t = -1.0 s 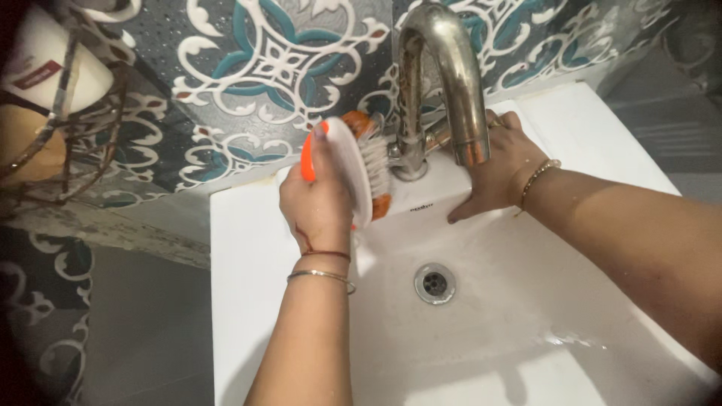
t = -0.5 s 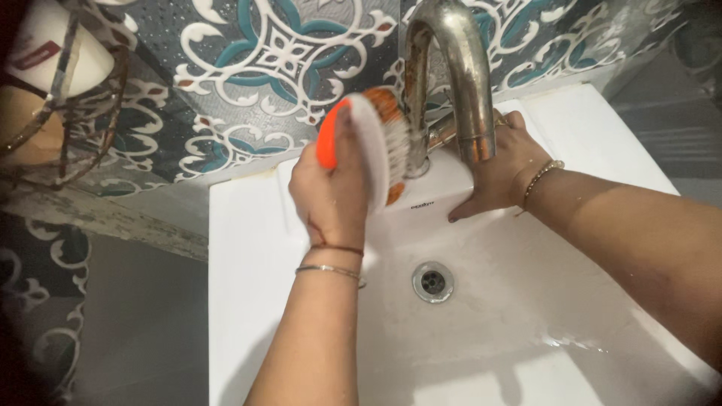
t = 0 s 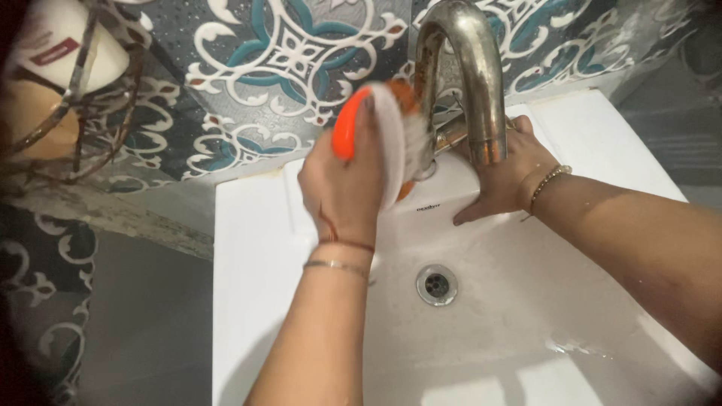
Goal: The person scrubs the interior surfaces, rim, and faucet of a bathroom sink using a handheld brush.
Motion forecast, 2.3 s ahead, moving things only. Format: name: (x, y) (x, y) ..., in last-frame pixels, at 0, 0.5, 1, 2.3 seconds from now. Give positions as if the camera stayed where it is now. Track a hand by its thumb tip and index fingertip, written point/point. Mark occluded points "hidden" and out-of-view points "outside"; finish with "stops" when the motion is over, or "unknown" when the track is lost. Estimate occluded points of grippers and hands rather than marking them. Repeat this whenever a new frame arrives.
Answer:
orange and white scrub brush: (385, 140) (394, 123) (402, 103) (376, 159)
left hand: (369, 109)/(362, 140) (376, 86)/(378, 112) (372, 67)/(384, 110) (385, 153)/(371, 172)

